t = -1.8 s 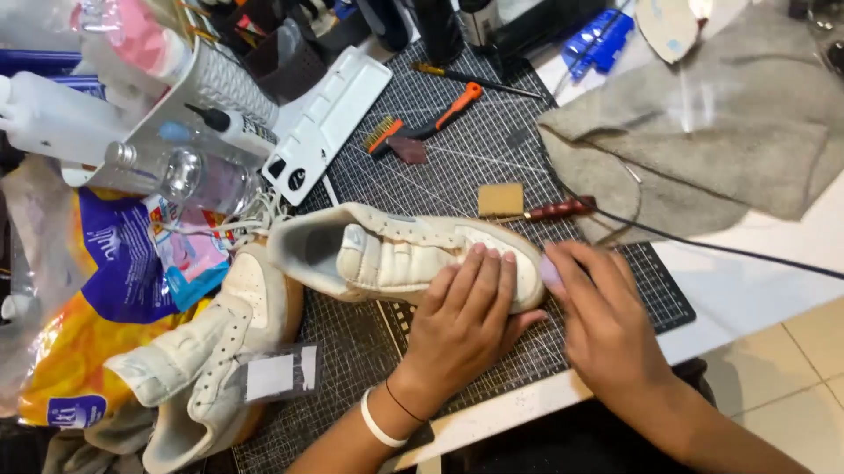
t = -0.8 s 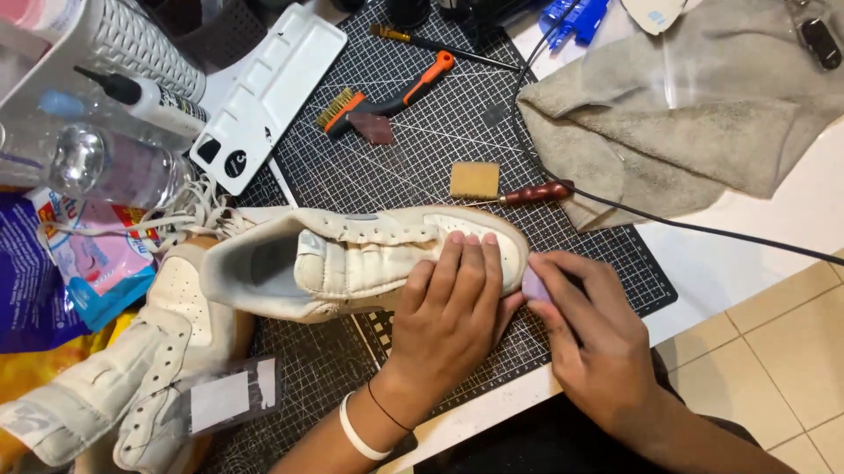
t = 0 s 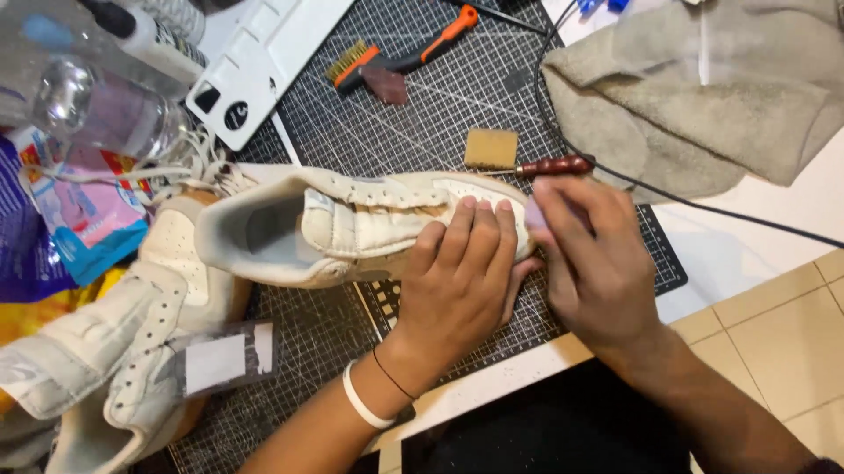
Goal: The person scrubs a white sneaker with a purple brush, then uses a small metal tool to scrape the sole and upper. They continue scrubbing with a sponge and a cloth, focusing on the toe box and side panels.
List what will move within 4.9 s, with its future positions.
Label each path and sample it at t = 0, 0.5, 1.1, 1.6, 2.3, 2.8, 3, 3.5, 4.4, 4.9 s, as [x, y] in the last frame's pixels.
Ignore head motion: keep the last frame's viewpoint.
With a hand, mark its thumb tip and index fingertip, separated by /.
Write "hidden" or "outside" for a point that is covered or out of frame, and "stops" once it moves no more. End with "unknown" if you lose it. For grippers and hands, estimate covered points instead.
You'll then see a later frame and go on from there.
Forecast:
white sneaker with gum sole: [365, 226] [362, 233] [373, 233] [372, 238] [434, 212] [416, 199] [414, 193] [386, 210] [366, 231] [385, 232]
purple scrubbing block: [538, 216] [543, 218] [560, 221] [562, 222] [677, 190] [632, 169] [610, 179] [571, 162] [533, 158] [662, 149]
left hand: [535, 258]/[508, 205] [533, 257]/[506, 206] [543, 252]/[510, 204] [540, 255]/[510, 203] [425, 286]/[250, 236] [553, 199]/[497, 207] [556, 192]/[503, 196] [532, 179]/[483, 185] [522, 176]/[464, 187] [323, 327]/[172, 272]
right hand: [541, 224]/[539, 185] [544, 228]/[546, 192] [549, 228]/[555, 193] [549, 223]/[553, 194] [665, 202]/[653, 155] [620, 205]/[592, 153] [606, 216]/[582, 152] [564, 191]/[545, 140] [529, 180]/[507, 137] [634, 176]/[668, 107]

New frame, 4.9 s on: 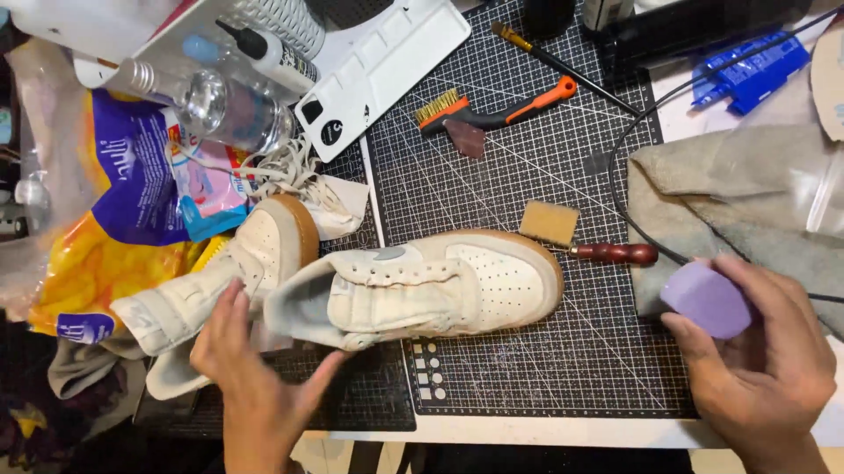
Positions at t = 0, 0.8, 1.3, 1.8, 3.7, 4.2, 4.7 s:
white sneaker with gum sole: [415, 290] [495, 318] [490, 315] [490, 313] hidden [461, 293] [459, 302]
purple scrubbing block: [705, 299] [672, 267] [635, 313] [659, 275] [589, 265] [586, 296] [591, 286]
left hand: [345, 353]/[243, 298] [458, 385]/[436, 333] [391, 351]/[439, 299] [452, 379]/[425, 325] unknown
right hand: [667, 313]/[727, 259] [665, 293]/[683, 233] [611, 328]/[635, 278] [632, 290]/[667, 247] [577, 268]/[611, 209] [568, 296]/[598, 239] [571, 292]/[599, 236]

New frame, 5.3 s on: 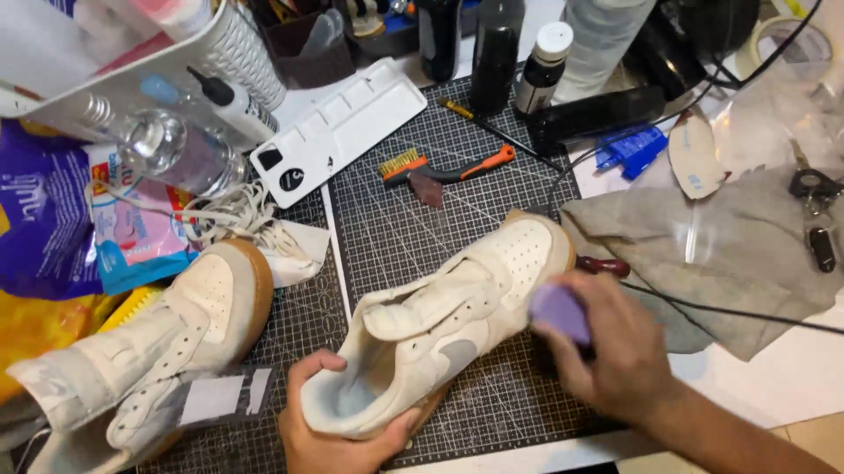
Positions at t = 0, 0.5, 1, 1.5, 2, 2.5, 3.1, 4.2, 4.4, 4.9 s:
white sneaker with gum sole: [438, 327] [425, 332] [391, 363] [420, 350] [380, 365] [375, 402] [371, 447] [353, 437] [356, 434] [374, 417]
purple scrubbing block: [561, 313] [600, 237] [516, 244] [527, 222] stops
orange and black wire brush: [448, 172] [448, 172] [448, 172] [448, 172] [448, 172] [448, 172] [440, 166] [506, 235] [512, 287] [506, 221]
left hand: [409, 417]/[343, 374] [389, 421]/[327, 381] [363, 464]/[287, 432] [433, 440]/[400, 423] [430, 375]/[393, 338] [437, 421]/[418, 394] outside/[430, 449] [405, 467]/[415, 436] [408, 446]/[420, 424] [419, 438]/[432, 418]
right hand: [545, 312]/[571, 267] [583, 264]/[604, 213] [522, 272]/[510, 244] [543, 277]/[541, 260] [478, 397]/[455, 349] [529, 353]/[508, 320] [445, 195]/[435, 170] [485, 275]/[469, 256] [509, 292]/[483, 267] [497, 259]/[485, 264]

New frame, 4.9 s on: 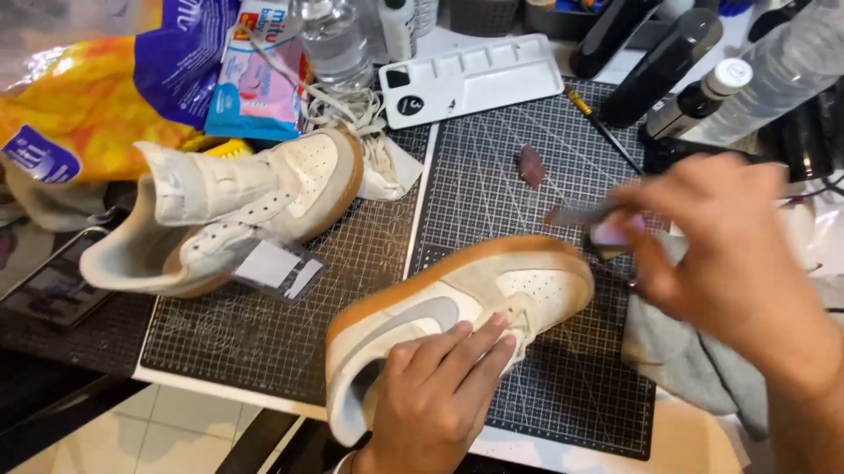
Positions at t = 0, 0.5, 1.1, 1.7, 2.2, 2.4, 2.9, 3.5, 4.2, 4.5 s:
white sneaker with gum sole: [456, 323] [462, 318] [492, 281] [486, 285] [476, 283] [474, 282] [452, 286] [451, 286] [464, 279] [458, 278]
orange and black wire brush: [620, 211] [669, 219] [550, 358] [559, 347] [622, 250] [573, 324] [592, 289] [600, 293] [581, 293] [675, 256]
left hand: [497, 353]/[511, 344] [508, 348]/[511, 322] [518, 313]/[515, 284] [516, 316]/[513, 279] [510, 313]/[507, 280] [507, 308]/[505, 279] [494, 305]/[493, 279] [489, 306]/[488, 278] [498, 291]/[491, 273] [468, 256]/[469, 253]
right hand: [613, 234]/[604, 233] [679, 229]/[683, 208] [566, 376]/[553, 346] [571, 391]/[566, 360] [609, 287]/[604, 271] [597, 316]/[588, 299] [594, 358]/[579, 314] [622, 316]/[588, 287] [578, 306]/[535, 294] [666, 257]/[675, 232]

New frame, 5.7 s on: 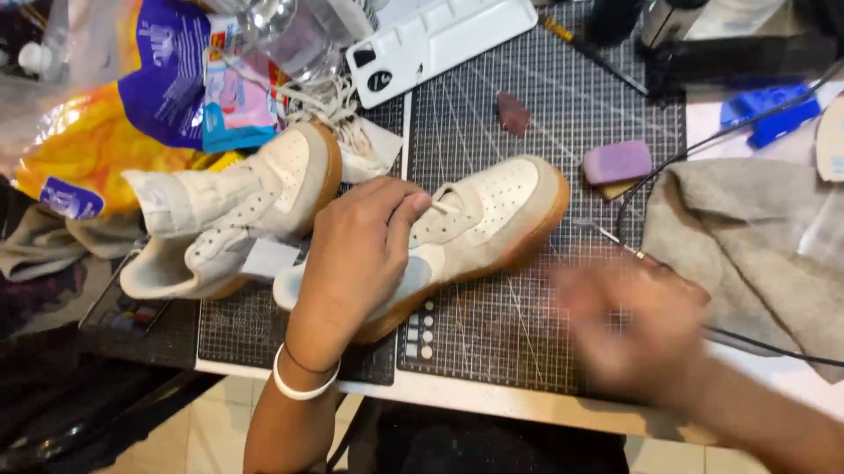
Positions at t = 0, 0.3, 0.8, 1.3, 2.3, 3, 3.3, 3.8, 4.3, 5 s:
white sneaker with gum sole: [429, 244] [455, 248] [461, 289] [473, 317] [459, 304] [419, 286] [413, 287] [418, 291] [407, 293] [421, 297]
purple scrubbing block: [616, 162] [616, 162] [616, 162] [668, 139] [659, 130] stops
orange and black wire brush: [580, 296] [581, 258] [706, 147] [722, 159] stops
tan square sponge eraser: [617, 187] [617, 187] [617, 187] [617, 187] [602, 163] [519, 278] [494, 262] [516, 284] [481, 244] [531, 288]
left hand: [422, 196]/[424, 210] [464, 234]/[463, 232] [522, 332]/[491, 276] [481, 371]/[450, 310] [444, 347]/[460, 261] [400, 319]/[440, 238] [393, 318]/[433, 235] [395, 322]/[444, 226] [384, 328]/[430, 256] [397, 332]/[443, 236]
right hand: [569, 296]/[555, 291] [613, 276]/[611, 265] [650, 182]/[675, 131] [654, 150]/[671, 114] [587, 180]/[592, 159] [498, 313]/[471, 271] [460, 304]/[435, 255] [450, 311]/[437, 271] [448, 290]/[420, 256] [473, 302]/[448, 276]

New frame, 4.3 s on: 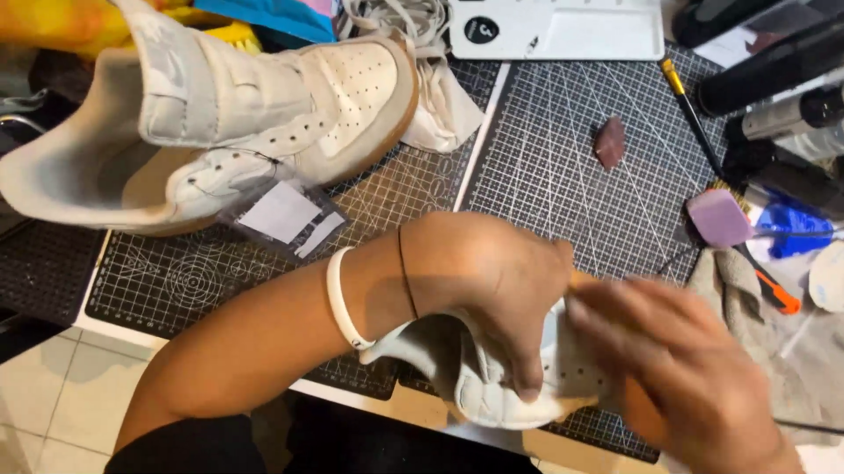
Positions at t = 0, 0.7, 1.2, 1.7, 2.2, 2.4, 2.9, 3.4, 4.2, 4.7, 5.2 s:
white sneaker with gum sole: [534, 349] [535, 350] [533, 351] [590, 382] [596, 381] [585, 369] [571, 354] [558, 342] [548, 343] stops
tan square sponge eraser: [589, 296] [632, 360] [600, 275] [629, 232] [652, 198] stops
small maroon sandpaper piece: [609, 142] [609, 142] [609, 142] [624, 139] [719, 235] [694, 298] [709, 294] [653, 304] [585, 316] [602, 323] [610, 326]
left hand: [529, 402]/[547, 300] [524, 400]/[551, 274] [531, 409]/[549, 291] [575, 433]/[579, 319] [599, 434]/[569, 309] [592, 430]/[568, 302] [576, 411]/[561, 295] [561, 395]/[550, 292] [551, 386]/[547, 281] stops
right hand: [595, 362]/[576, 313] [613, 380]/[596, 344] [619, 314]/[599, 281] [643, 163]/[670, 160] [776, 273]/[776, 248] [759, 325]/[732, 302] [725, 305]/[753, 312] [704, 332]/[677, 300] [649, 366]/[616, 318] [655, 374]/[625, 326] [652, 367]/[627, 320]

